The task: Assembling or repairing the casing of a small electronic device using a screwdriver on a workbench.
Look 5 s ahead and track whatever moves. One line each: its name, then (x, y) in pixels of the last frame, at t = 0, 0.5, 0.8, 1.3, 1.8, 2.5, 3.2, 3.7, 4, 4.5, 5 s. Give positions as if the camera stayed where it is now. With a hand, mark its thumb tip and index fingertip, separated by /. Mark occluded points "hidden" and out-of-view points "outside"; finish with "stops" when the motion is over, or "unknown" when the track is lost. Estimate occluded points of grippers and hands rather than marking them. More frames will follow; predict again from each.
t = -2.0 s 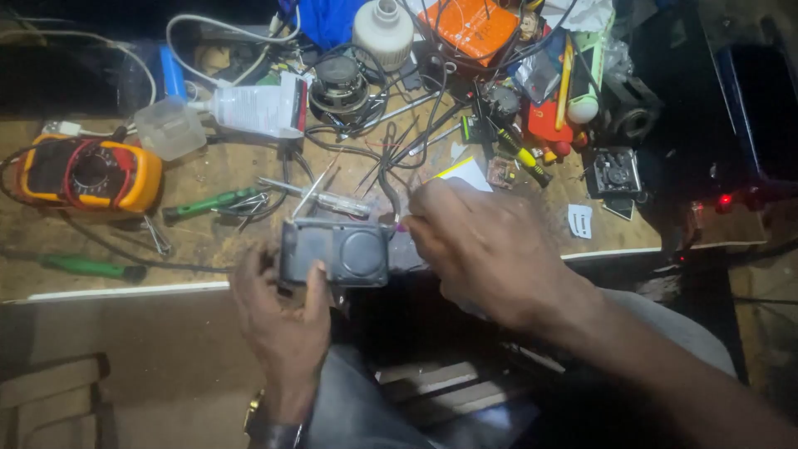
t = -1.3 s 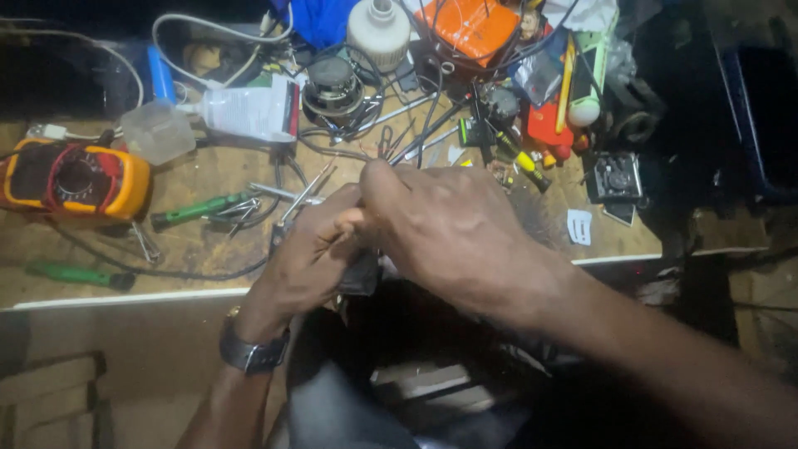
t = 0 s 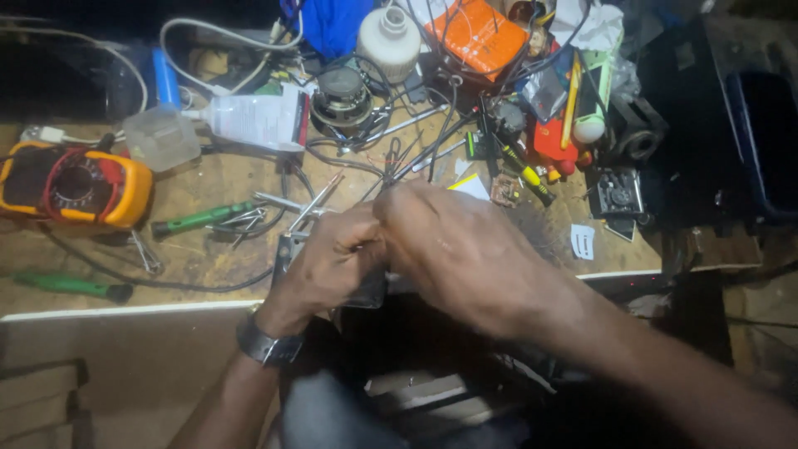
small black radio with antenna: (329, 271) (333, 273) (346, 276) (351, 268) (351, 272) (356, 271) (352, 275) stops
purple screwdriver with orange cap: hidden (399, 240) (415, 245) (532, 139) (493, 171) stops
yellow and black screwdriver: (529, 176) (529, 176) (529, 176) (529, 176) hidden hidden (422, 267) (419, 257) (415, 261) (397, 257) (389, 252)
left hand: (393, 246)/(394, 254) (401, 245)/(405, 236) (368, 302)/(335, 248) (381, 302)/(336, 248) (366, 311)/(338, 246) (367, 313)/(344, 251) (356, 308)/(331, 250) (359, 310)/(330, 252) (360, 312)/(328, 252) (354, 314)/(327, 251) (352, 313)/(330, 253)
right hand: (391, 245)/(408, 237) (404, 222)/(426, 226) (417, 229)/(435, 231) (549, 158)/(551, 143) (520, 153)/(520, 141) (532, 187)/(531, 169) (449, 262)/(465, 280) (436, 261)/(437, 252) (426, 264)/(431, 258) (417, 268)/(414, 260) (422, 271)/(403, 265)

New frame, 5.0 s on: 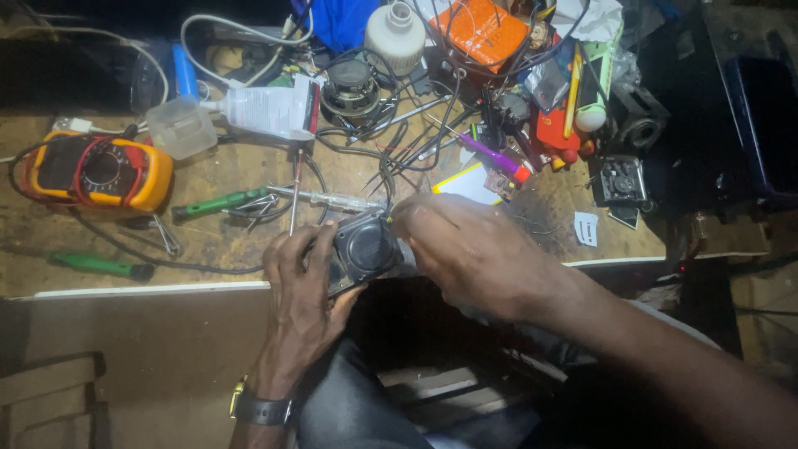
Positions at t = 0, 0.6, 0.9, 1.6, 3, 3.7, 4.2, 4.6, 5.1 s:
small black radio with antenna: (354, 253) (355, 253) (355, 255) (355, 256) (363, 258) (381, 265) (383, 262) (383, 258) (356, 244)
yellow and black screwdriver: (390, 221) (395, 221) (394, 221) (411, 209) (511, 147) stops
left hand: (357, 290)/(335, 229) (354, 292)/(335, 229) (352, 295)/(334, 230) (360, 287)/(333, 229) (368, 293)/(315, 225) (380, 299)/(328, 224) (385, 291)/(327, 222) (386, 291)/(341, 227) (374, 277)/(302, 218)
right hand: (421, 239)/(403, 233) (415, 236)/(422, 232) (404, 219)/(422, 219) (406, 221)/(419, 204) (355, 215)/(317, 175) (378, 217)/(379, 191) (388, 230)/(421, 242) (400, 237)/(400, 222) (397, 225)/(415, 219)

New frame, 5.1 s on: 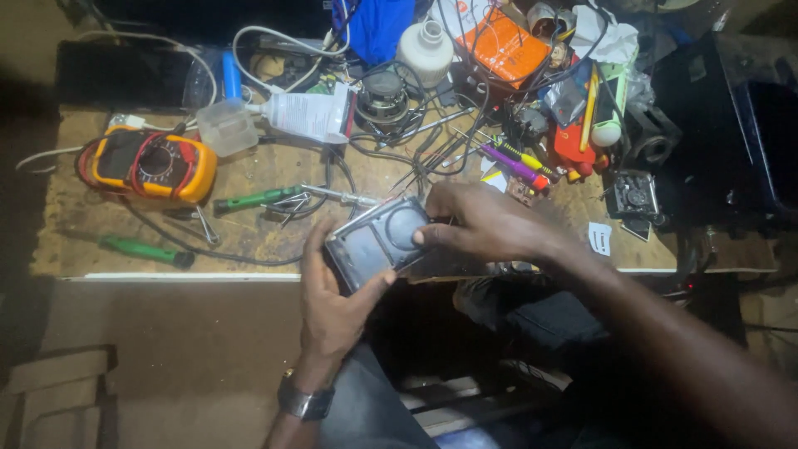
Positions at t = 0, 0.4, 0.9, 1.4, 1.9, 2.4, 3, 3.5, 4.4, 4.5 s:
small black radio with antenna: (379, 244) (362, 252) (356, 259) (360, 258) (358, 261) (366, 276) (362, 270) (378, 272) stops
thin black screwdriver: hidden hidden hidden hidden (559, 45) (423, 227) (424, 221) (417, 219) hidden hidden
left hand: (395, 276)/(329, 218) (296, 257)/(370, 225) (296, 254)/(346, 222) (306, 252)/(349, 218) (301, 251)/(342, 225) (317, 265)/(351, 238) (320, 261)/(349, 233) (347, 262)/(361, 237) (354, 258)/(361, 236) (355, 261)/(361, 236)
right hand: (419, 228)/(434, 223) (408, 243)/(417, 224) (485, 202)/(505, 211) (576, 78)/(566, 84) (551, 49)/(554, 53) (440, 240)/(437, 219) (421, 236)/(416, 212) (419, 228)/(445, 226) (414, 221)/(442, 220) (412, 228)/(440, 222)

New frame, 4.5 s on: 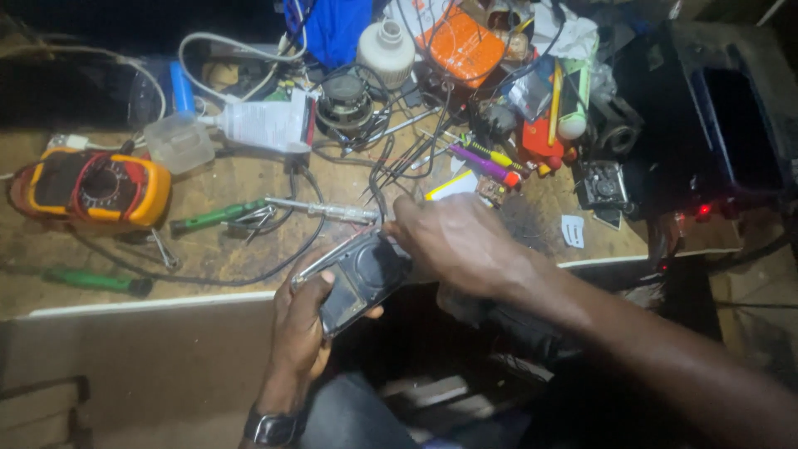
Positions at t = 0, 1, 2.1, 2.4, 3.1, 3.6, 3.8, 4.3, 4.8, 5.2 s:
thin black screwdriver: hidden hidden (403, 225) (396, 232) (394, 217) (397, 213) (396, 219) (401, 215) (385, 220) (382, 228)
right hand: (390, 233)/(418, 225) (387, 223)/(413, 231) (409, 223)/(439, 214) (401, 239)/(422, 228) (397, 203)/(410, 197) (404, 208)/(429, 194) (421, 220)/(415, 204) (396, 202)/(440, 192) (385, 209)/(395, 193) (389, 215)/(385, 202)

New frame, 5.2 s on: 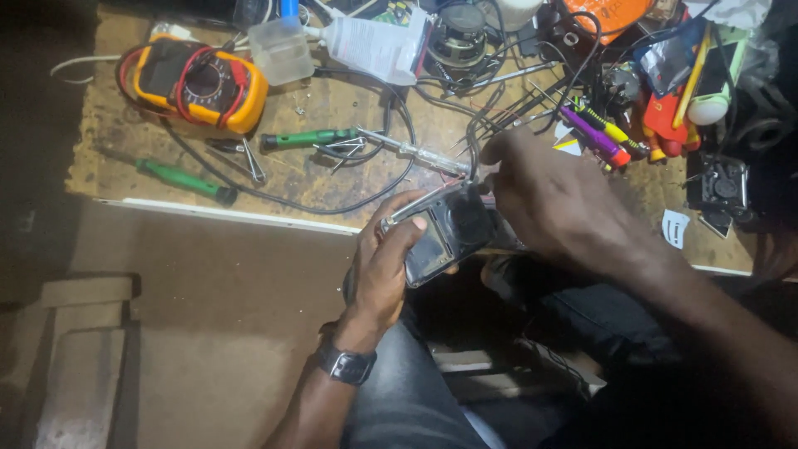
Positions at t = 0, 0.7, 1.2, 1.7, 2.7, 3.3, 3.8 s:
right hand: (498, 173)/(491, 158) (518, 190)/(506, 171) (500, 171)/(504, 156) (505, 179)/(499, 157) (507, 182)/(498, 161) (501, 191)/(490, 168) (505, 190)/(490, 170)

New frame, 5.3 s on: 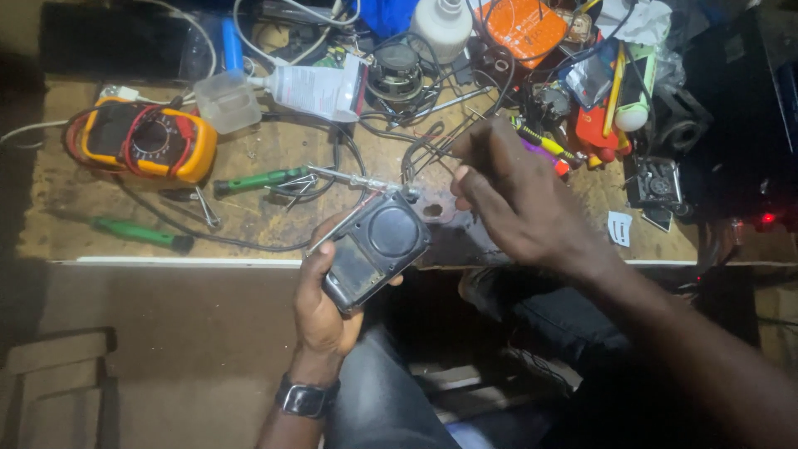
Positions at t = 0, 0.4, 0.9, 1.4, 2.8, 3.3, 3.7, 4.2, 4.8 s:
small black radio with antenna: (370, 251) (369, 248) (359, 234) (360, 234) (362, 249) (378, 248) stops
thin black screwdriver: (454, 172) (452, 172) (455, 180) (432, 184) hidden (429, 225) (427, 225) (432, 231) (433, 244)
left hand: (328, 245)/(354, 209) (317, 244)/(348, 205) (308, 240)/(332, 198) (313, 234)/(332, 190) (330, 245)/(347, 214) (359, 242)/(356, 213) (336, 238)/(352, 217) (347, 242)/(352, 220) (353, 243)/(356, 219)
right hand: (473, 174)/(456, 154) (455, 185)/(446, 157) (463, 196)/(444, 173) (437, 202)/(432, 182) (430, 245)/(422, 231) (437, 236)/(427, 214) (445, 227)/(444, 221) (434, 224)/(473, 237) (445, 254)/(453, 244)

